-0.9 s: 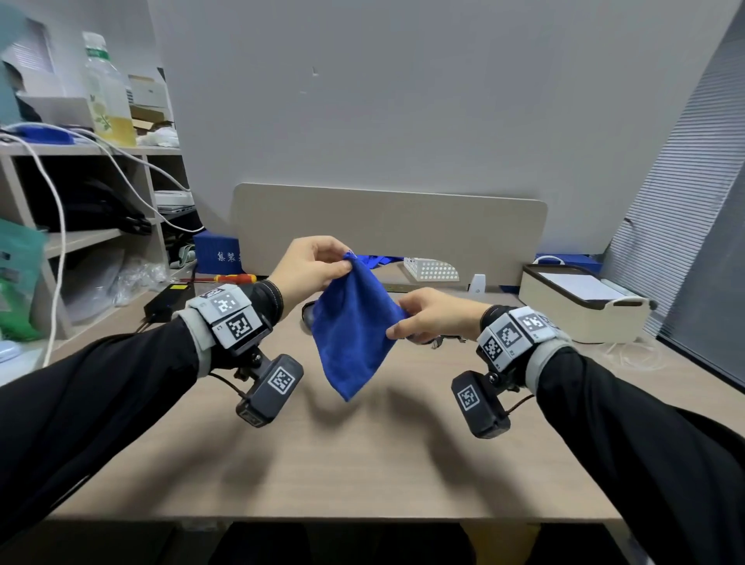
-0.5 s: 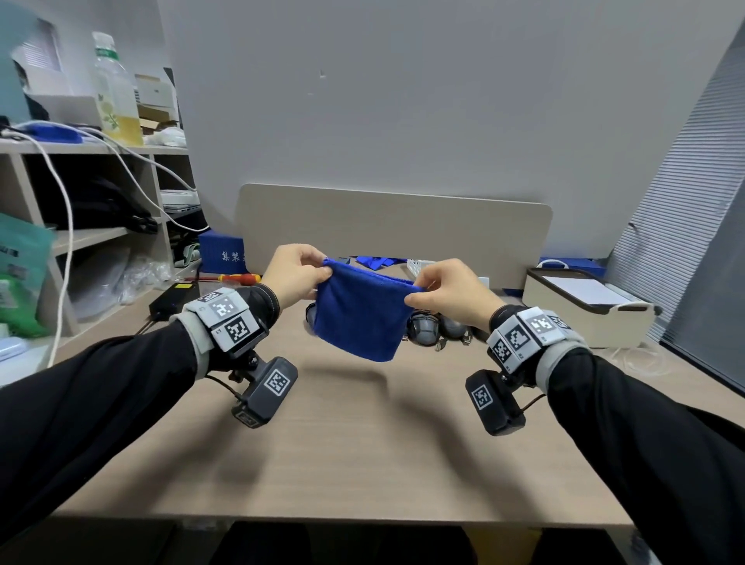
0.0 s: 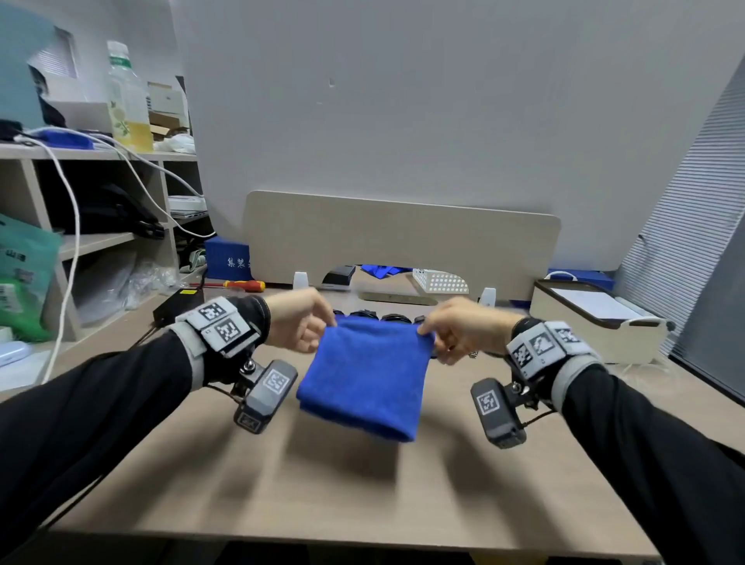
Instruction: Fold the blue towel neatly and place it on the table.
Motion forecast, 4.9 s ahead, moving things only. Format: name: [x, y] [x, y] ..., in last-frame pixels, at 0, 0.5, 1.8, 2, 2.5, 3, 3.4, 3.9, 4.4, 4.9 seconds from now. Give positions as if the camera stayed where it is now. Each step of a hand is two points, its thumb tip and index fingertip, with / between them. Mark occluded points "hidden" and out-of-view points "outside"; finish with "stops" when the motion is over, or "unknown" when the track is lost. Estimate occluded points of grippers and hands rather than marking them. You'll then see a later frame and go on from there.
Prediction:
blue towel: [368, 376] [377, 420] [372, 443] [368, 437] [371, 401] [373, 420] [372, 421] [500, 382] [544, 363] [556, 357]
left hand: [327, 331]/[328, 325] [346, 460]/[346, 421] [350, 408]/[340, 397] [349, 391]/[338, 384] [341, 367]/[341, 362] [339, 428]/[339, 415] [352, 421]/[344, 400] [474, 384]/[468, 367] [549, 389]/[538, 386] [548, 375]/[546, 371]
right hand: [421, 335]/[428, 339] [412, 463]/[426, 441] [404, 408]/[407, 401] [409, 396]/[413, 396] [414, 368]/[410, 363] [415, 431]/[412, 420] [397, 424]/[407, 406] [536, 390]/[546, 383] [555, 389]/[545, 386] [569, 382]/[564, 378]

